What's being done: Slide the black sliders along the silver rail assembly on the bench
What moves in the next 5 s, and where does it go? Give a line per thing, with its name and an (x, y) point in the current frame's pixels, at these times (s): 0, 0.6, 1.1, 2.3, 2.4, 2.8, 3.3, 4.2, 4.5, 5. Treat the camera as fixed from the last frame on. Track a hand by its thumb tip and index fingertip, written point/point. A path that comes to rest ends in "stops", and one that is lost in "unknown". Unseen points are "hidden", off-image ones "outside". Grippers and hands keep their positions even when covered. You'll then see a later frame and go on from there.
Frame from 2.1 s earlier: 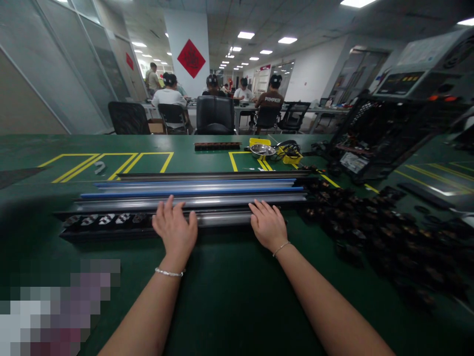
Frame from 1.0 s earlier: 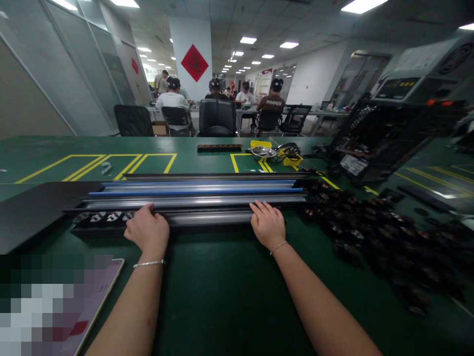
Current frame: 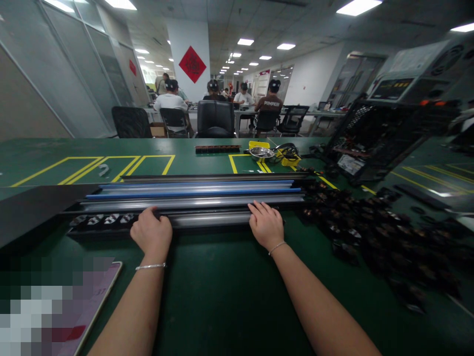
black slider block: (156, 215) (159, 214) (158, 218) (163, 218) (163, 218) (163, 218) (165, 218) (168, 218) (169, 218) (172, 218)
left hand: (161, 216)/(155, 208) (164, 216)/(158, 207) (166, 219)/(153, 218) (170, 218)/(161, 222) (170, 218)/(161, 221) (170, 219)/(161, 222) (171, 219)/(162, 221) (176, 218)/(166, 220) stops

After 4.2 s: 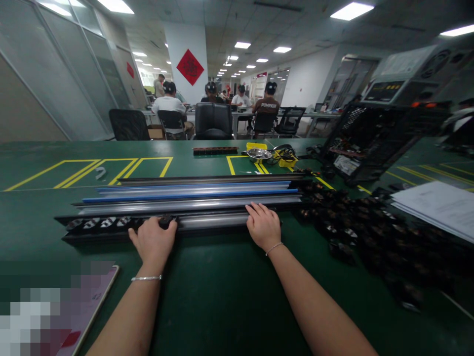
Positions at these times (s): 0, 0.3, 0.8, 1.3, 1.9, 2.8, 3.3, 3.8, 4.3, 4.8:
black slider block: (165, 221) (165, 221) (169, 221) (176, 220) (181, 219) (185, 219) (188, 219) (190, 218) stops
left hand: (173, 221)/(163, 223) (172, 221)/(163, 223) (175, 221)/(166, 222) (182, 221)/(173, 222) (187, 220)/(177, 222) (189, 220)/(181, 221) (191, 220)/(183, 221) (192, 220)/(185, 220) stops

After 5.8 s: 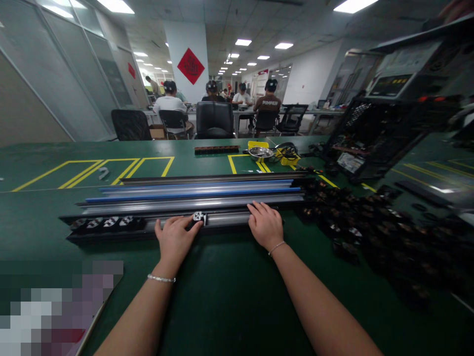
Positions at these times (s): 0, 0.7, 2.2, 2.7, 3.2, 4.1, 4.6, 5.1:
black slider block: (199, 218) (202, 217) (205, 216) (204, 216) (205, 216) (208, 216) stops
left hand: (199, 221)/(194, 218) (199, 222)/(196, 218) (201, 223)/(200, 215) (201, 224)/(201, 215) (201, 224)/(202, 215) (203, 224)/(202, 215) (208, 226)/(205, 214) (210, 227)/(206, 213)

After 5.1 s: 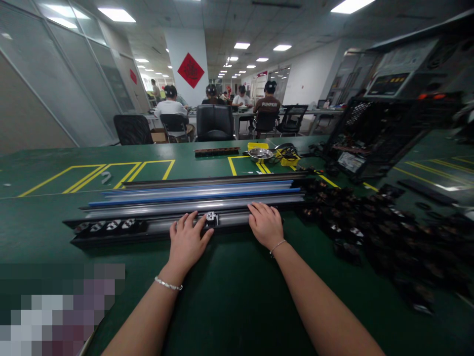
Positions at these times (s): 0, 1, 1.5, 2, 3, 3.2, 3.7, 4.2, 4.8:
black slider block: (211, 219) (214, 217) (216, 218) (217, 218) (219, 218) (219, 217) (221, 217) (234, 214) (241, 213)
right hand: (252, 215)/(248, 206) (210, 219)/(214, 211) (213, 220)/(216, 211) (216, 220)/(220, 210) (216, 219)/(220, 210) (216, 219)/(220, 210) (219, 218)/(222, 210) (231, 217)/(233, 210) (238, 216)/(241, 207)

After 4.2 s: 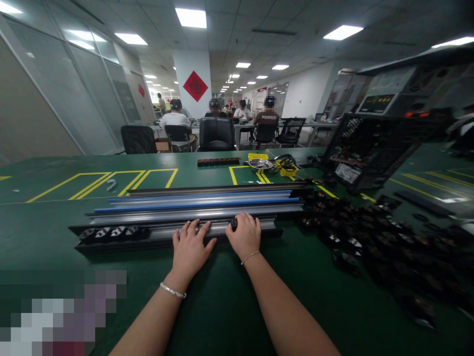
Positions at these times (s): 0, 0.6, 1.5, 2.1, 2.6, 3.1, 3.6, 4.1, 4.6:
black slider block: (235, 222) (241, 222) (259, 220) (272, 219) (281, 219) (290, 220) (305, 222) (303, 222) hidden
left hand: (212, 239)/(209, 223) (205, 232)/(203, 222) unknown
right hand: (231, 225)/(234, 218) (238, 225)/(241, 216) (256, 223)/(257, 217) (268, 223)/(270, 215) (277, 222)/(278, 214) (286, 223)/(288, 216) (298, 224)/(301, 218) (303, 225)/(304, 217) (252, 223)/(250, 212)

